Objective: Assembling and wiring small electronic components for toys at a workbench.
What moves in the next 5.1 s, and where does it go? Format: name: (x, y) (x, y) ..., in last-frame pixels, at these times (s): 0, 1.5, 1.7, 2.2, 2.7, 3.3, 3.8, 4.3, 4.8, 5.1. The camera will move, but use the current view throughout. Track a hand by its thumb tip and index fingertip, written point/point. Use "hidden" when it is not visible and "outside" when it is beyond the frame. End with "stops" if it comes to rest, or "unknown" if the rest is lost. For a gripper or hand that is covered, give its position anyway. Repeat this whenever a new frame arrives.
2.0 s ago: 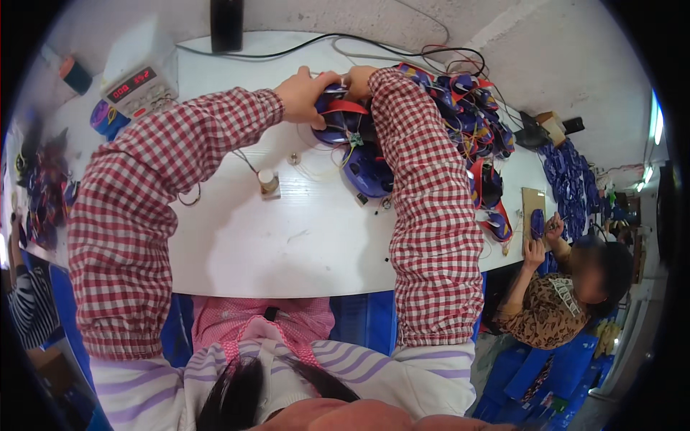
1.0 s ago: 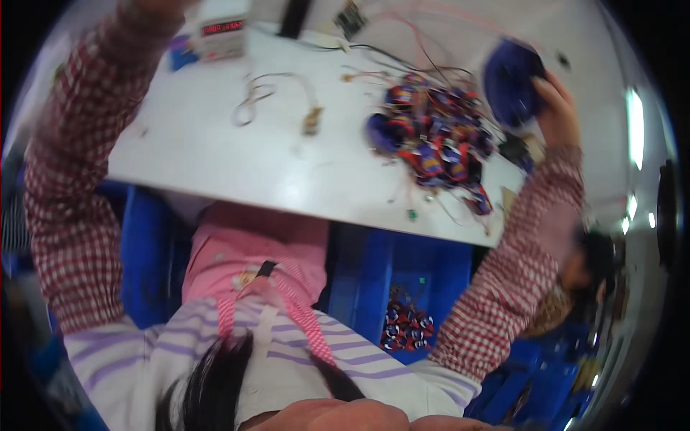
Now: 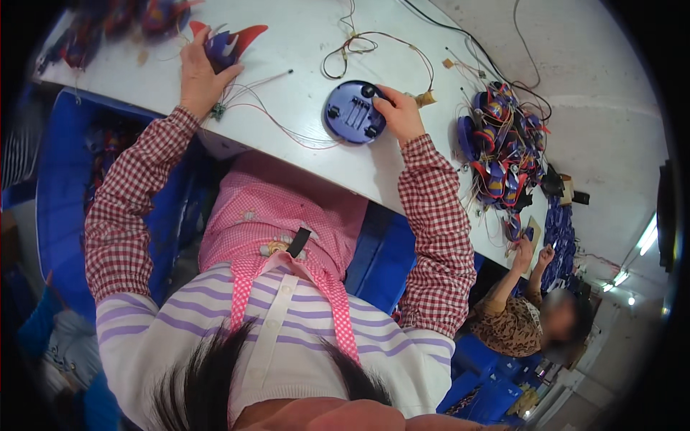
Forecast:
purple horned toy head with red collar: (224, 47) (215, 53) (215, 53) (215, 53) (215, 53) (215, 53) (215, 53) (219, 69) (218, 59) (216, 62)
wired test probe block with handle: (424, 99) (368, 112) (365, 110) (368, 106) (372, 111) stops
small green circuit board with wires: (218, 110) (218, 110) (218, 110) (218, 110) (218, 110) (218, 110) (228, 122) (217, 113) stops
left hand: (239, 63)/(216, 29) (339, 96)/(337, 87) (338, 95)/(335, 87) (341, 98)/(334, 88) (208, 145)/(204, 132) (229, 166)/(234, 165) (227, 143)/(225, 140) (240, 87)/(200, 48) (242, 77)/(207, 42) (225, 75)/(192, 53)
right hand: (376, 105)/(374, 92) (361, 113)/(370, 102) (358, 114)/(366, 104) (362, 106)/(369, 102) (387, 124)/(398, 115) (241, 136)/(244, 122) (255, 120)/(258, 105) (262, 59)/(250, 47) (284, 79)/(280, 72) (295, 91)/(290, 81)

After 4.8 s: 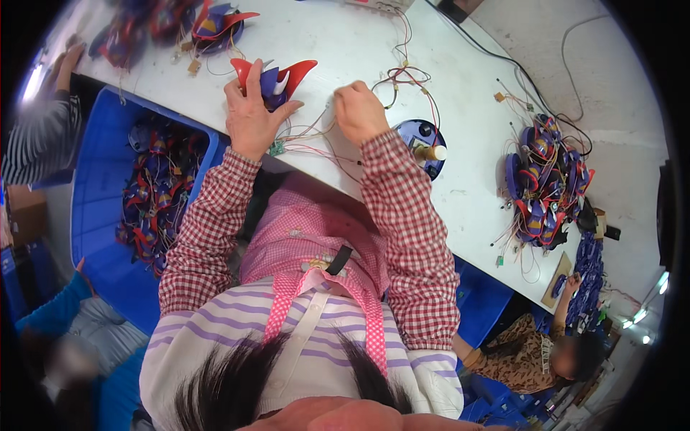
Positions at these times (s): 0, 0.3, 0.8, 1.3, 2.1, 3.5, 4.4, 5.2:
small green circuit board with wires: (276, 147) (276, 147) (313, 151) (294, 160) (297, 163) (286, 153) (310, 131) (319, 129)
left hand: (297, 102)/(259, 62) (279, 101)/(244, 76) (306, 140)/(313, 150) (299, 144)/(298, 158) (299, 153)/(299, 165) (256, 142)/(272, 148) (288, 193)/(295, 184) (293, 197)/(298, 190)
right hand: (339, 106)/(334, 97) (350, 121)/(345, 109) (323, 158)/(319, 149) (314, 169)/(310, 153) (307, 174)/(303, 165) (293, 149)/(295, 134) (318, 133)/(312, 120) (325, 130)/(319, 121)

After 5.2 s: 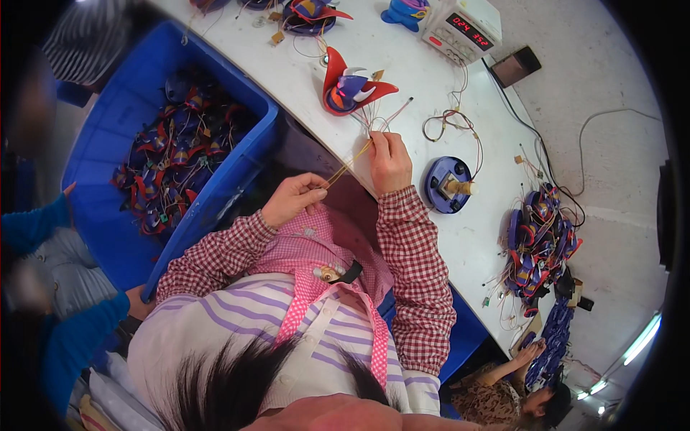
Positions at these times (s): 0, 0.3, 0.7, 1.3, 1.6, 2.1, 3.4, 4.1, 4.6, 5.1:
left hand: (324, 195)/(329, 189) (323, 194)/(327, 187) (324, 189)/(328, 180) (357, 159)/(363, 152) (350, 147)/(357, 141) (329, 160)/(339, 150) (435, 204)/(442, 155) stops
right hand: (374, 143)/(374, 133) (373, 146)/(372, 133) (372, 158)/(372, 132) (412, 244)/(416, 235) (452, 233)/(463, 222) (448, 198)/(472, 184) (449, 184)/(461, 176) (448, 181)/(461, 175) (446, 182)/(457, 177) (446, 182)/(455, 178)

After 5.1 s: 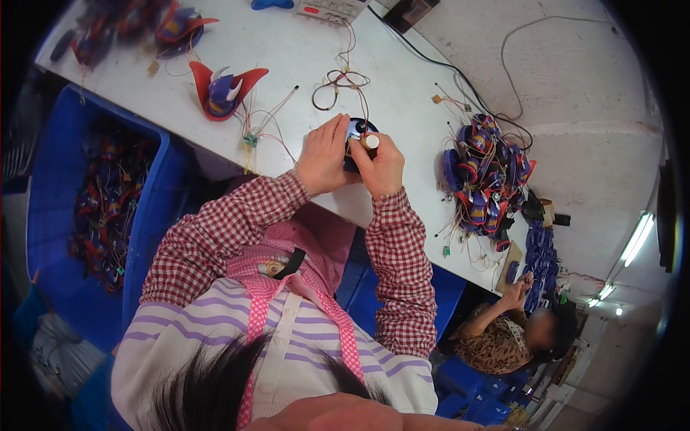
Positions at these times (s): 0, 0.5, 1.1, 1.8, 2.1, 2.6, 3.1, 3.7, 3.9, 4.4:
purple horned toy head with red collar: (222, 93) (222, 93) (222, 93) (234, 89) (219, 79) (354, 137) (354, 131) (185, 112) (125, 110) (106, 117)
round purple toy base: (358, 143) (358, 143) (357, 145) (357, 149) (357, 149) (357, 149) (348, 153) (221, 125) (162, 95) (139, 103)
wired test probe block with handle: (365, 141) (368, 145) (413, 133) (406, 136) stops
small green circuit board with wires: (250, 139) (250, 139) (250, 139) (254, 132) (266, 114) hidden hidden hidden (149, 164) (132, 157)
left hand: (358, 173)/(348, 118) (359, 172)/(349, 118) (361, 174)/(350, 114) (242, 103)/(208, 70) (237, 94)/(213, 72) (354, 160)/(350, 113) (347, 154)/(345, 113) (183, 112)/(191, 90) (122, 117)/(137, 94) (108, 118)/(112, 114)
right hand: (355, 145)/(363, 139) (357, 146)/(365, 141) (413, 128)/(419, 128) (263, 148)/(250, 127) (274, 126)/(279, 109) (377, 144)/(385, 139) (371, 145)/(384, 131) (259, 109)/(256, 100) (215, 143)/(222, 117) (151, 165)/(145, 144)

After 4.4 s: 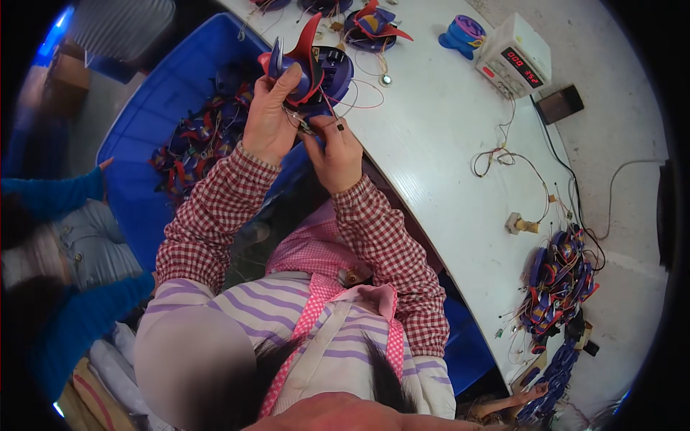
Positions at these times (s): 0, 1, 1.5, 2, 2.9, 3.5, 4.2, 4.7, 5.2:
purple horned toy head with red collar: (293, 71) (295, 69) (310, 73) (314, 76) outside hidden hidden hidden hidden
round purple toy base: (327, 78) (326, 80) (335, 84) (338, 82) outside hidden hidden hidden hidden
purple horned toy head with red collar: hidden hidden hidden hidden hidden (548, 299) (541, 309) (533, 301) (530, 311)
round purple toy base: hidden hidden hidden hidden hidden hidden (523, 311) (520, 305) (521, 325)
left hand: (289, 72)/(289, 70) (303, 75)/(289, 73) (318, 85)/(298, 75) (327, 92)/(300, 76) outside (480, 55)/(488, 48) (528, 293)/(534, 280) (535, 311)/(540, 278) (526, 322)/(536, 296)
right hand: (307, 140)/(313, 119) (311, 127)/(314, 119) (318, 130)/(321, 126) (323, 125)/(323, 127) (410, 186)/(415, 177) (541, 298)/(540, 297) (547, 308)/(541, 312) (522, 312)/(528, 314) (514, 335)/(517, 330)

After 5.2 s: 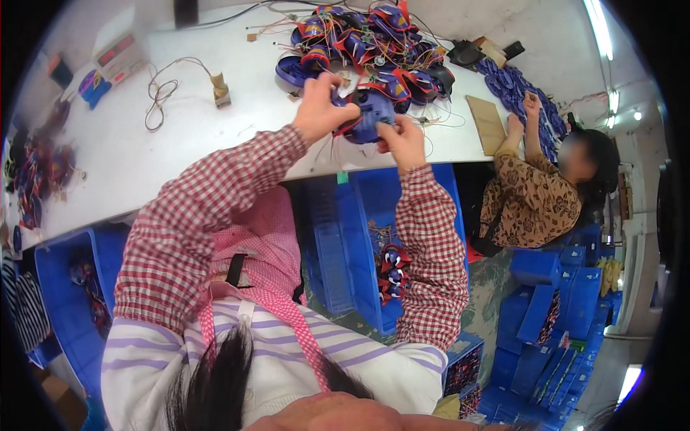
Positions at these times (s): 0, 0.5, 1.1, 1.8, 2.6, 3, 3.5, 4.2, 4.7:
wired test probe block with handle: (220, 91) (220, 91) (220, 91) (220, 91) (198, 124) (197, 131) (194, 136) (186, 127) (186, 127)
purple horned toy head with red collar: (337, 99) (100, 121) (92, 159) (100, 151) (97, 158) stops
round purple toy base: (372, 114) (418, 78) (221, 128) (208, 138) (206, 139) (207, 138) (206, 143) (194, 129) (194, 129)
left hand: (355, 108)/(335, 84) (126, 126)/(82, 103) (109, 161)/(87, 151) (111, 157)/(93, 144) (184, 135)/(181, 135) (186, 135)/(183, 133) (187, 134)/(186, 133) (151, 222)/(143, 213) (127, 223)/(116, 212)
right hand: (380, 128)/(384, 122) (433, 106)/(427, 103) (243, 132)/(242, 133) (234, 118)/(253, 113) (195, 128)/(196, 117) (198, 139)/(194, 126) (197, 143)/(199, 134) (204, 117)/(207, 102) (149, 152)/(142, 148)

